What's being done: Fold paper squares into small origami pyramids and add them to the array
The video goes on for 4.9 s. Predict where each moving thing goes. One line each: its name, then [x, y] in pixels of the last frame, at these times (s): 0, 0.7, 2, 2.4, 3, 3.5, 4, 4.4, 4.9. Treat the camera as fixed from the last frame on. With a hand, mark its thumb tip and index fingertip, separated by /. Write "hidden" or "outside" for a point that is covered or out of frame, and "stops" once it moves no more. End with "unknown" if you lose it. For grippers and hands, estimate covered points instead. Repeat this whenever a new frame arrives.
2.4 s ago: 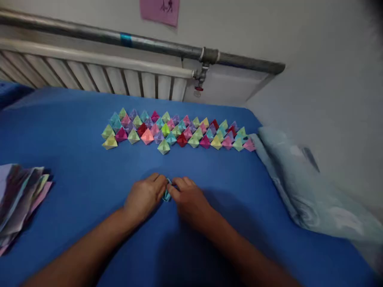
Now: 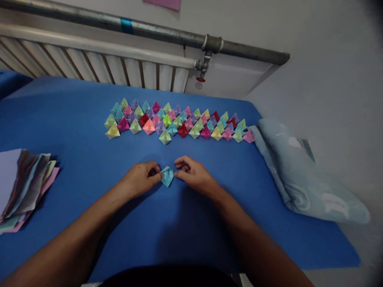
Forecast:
light blue origami pyramid: [167, 176] [165, 173] [160, 168] [148, 162] [137, 147] [126, 134] stops
left hand: [163, 175]/[159, 177] [163, 167]/[161, 166] [147, 155]/[147, 159] [135, 157]/[133, 160] [134, 156]/[134, 161] [123, 140]/[125, 142] [127, 142]/[123, 144] [125, 140]/[122, 143] [123, 140]/[122, 143]
right hand: [174, 174]/[174, 166] [170, 185]/[165, 181] [165, 178]/[158, 178] [160, 160]/[158, 159] [162, 160]/[161, 161] [162, 162]/[159, 164] [162, 164]/[159, 166] stops

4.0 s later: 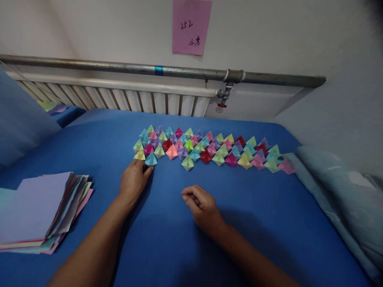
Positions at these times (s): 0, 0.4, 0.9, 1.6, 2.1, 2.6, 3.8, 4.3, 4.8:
left hand: [151, 166]/[147, 169] [150, 164]/[146, 167] [147, 164]/[146, 167] [139, 159]/[137, 156] [137, 159]/[138, 157] [136, 159]/[138, 156] [134, 159]/[134, 152] [148, 167]/[146, 170] [147, 165]/[147, 166]

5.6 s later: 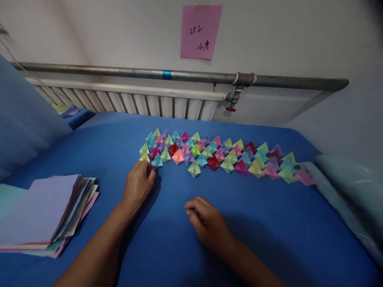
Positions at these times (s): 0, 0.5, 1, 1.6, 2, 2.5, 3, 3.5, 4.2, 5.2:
lavender paper square: [38, 207] [38, 207] [38, 207] [18, 212] [6, 215] [138, 258] outside outside outside outside
left hand: [150, 170]/[152, 170] [153, 175]/[157, 174] [68, 207]/[59, 203] [37, 215]/[42, 223] [28, 220]/[34, 227] outside outside outside outside/[165, 259] outside
right hand: [188, 209]/[184, 214] [183, 207]/[180, 210] [192, 216]/[186, 220] [193, 215]/[187, 219] [189, 218]/[185, 220] [203, 249]/[199, 247] outside outside outside outside/[207, 271]

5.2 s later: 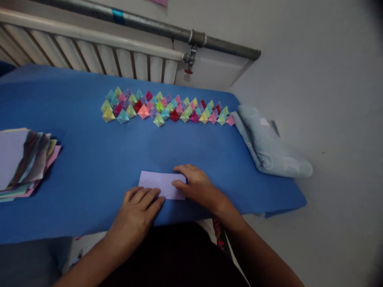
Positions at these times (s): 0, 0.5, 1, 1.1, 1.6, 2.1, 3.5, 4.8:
left hand: [152, 203]/[165, 196] [153, 203]/[164, 197] [153, 202]/[163, 196] [153, 202]/[164, 196] [154, 201]/[164, 196] [165, 199]/[167, 191] [164, 194]/[165, 192] [161, 189]/[158, 190]
right hand: [176, 180]/[171, 172] [170, 184]/[167, 172] [180, 182]/[174, 170] [178, 182]/[174, 168] [176, 180]/[174, 170] [183, 192]/[181, 182] [182, 187]/[179, 187] [181, 183]/[181, 187]

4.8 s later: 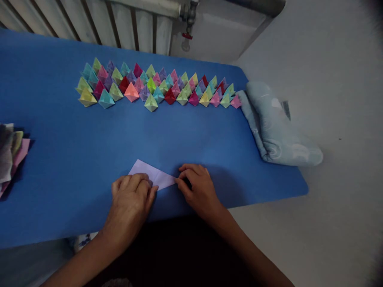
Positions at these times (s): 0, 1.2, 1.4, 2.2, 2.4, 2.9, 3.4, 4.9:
lavender paper square: [151, 175] [149, 176] [142, 176] [152, 189] [154, 191] [132, 207] [143, 201] [154, 190]
left hand: [155, 185]/[152, 185] [135, 203]/[158, 190] [135, 209]/[153, 195] [153, 203]/[147, 200] [153, 205]/[153, 203] [117, 211]/[124, 211] [139, 190]/[143, 174] [145, 208]/[151, 199]
right hand: [178, 177]/[178, 182] [174, 201]/[168, 185] [174, 199]/[168, 186] unknown

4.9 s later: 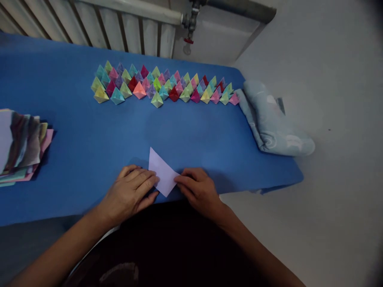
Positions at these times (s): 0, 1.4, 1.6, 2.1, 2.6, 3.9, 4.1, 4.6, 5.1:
lavender paper square: [163, 174] [161, 167] [160, 167] [160, 168] [161, 167] [160, 167] [159, 163] [159, 168] [158, 170]
left hand: [155, 188]/[161, 181] [157, 174]/[152, 178] [157, 174]/[152, 177] [152, 175]/[155, 170] [150, 176]/[167, 168] [155, 174]/[159, 169] [154, 182]/[169, 175] [139, 189]/[158, 179] [139, 189]/[152, 179]
right hand: [180, 182]/[173, 179] [180, 173]/[180, 177] [181, 173]/[180, 177] [181, 174]/[181, 176] [180, 174]/[177, 176] [176, 178]/[168, 175] [177, 178]/[167, 175] [184, 190]/[177, 177] [165, 175]/[163, 158]

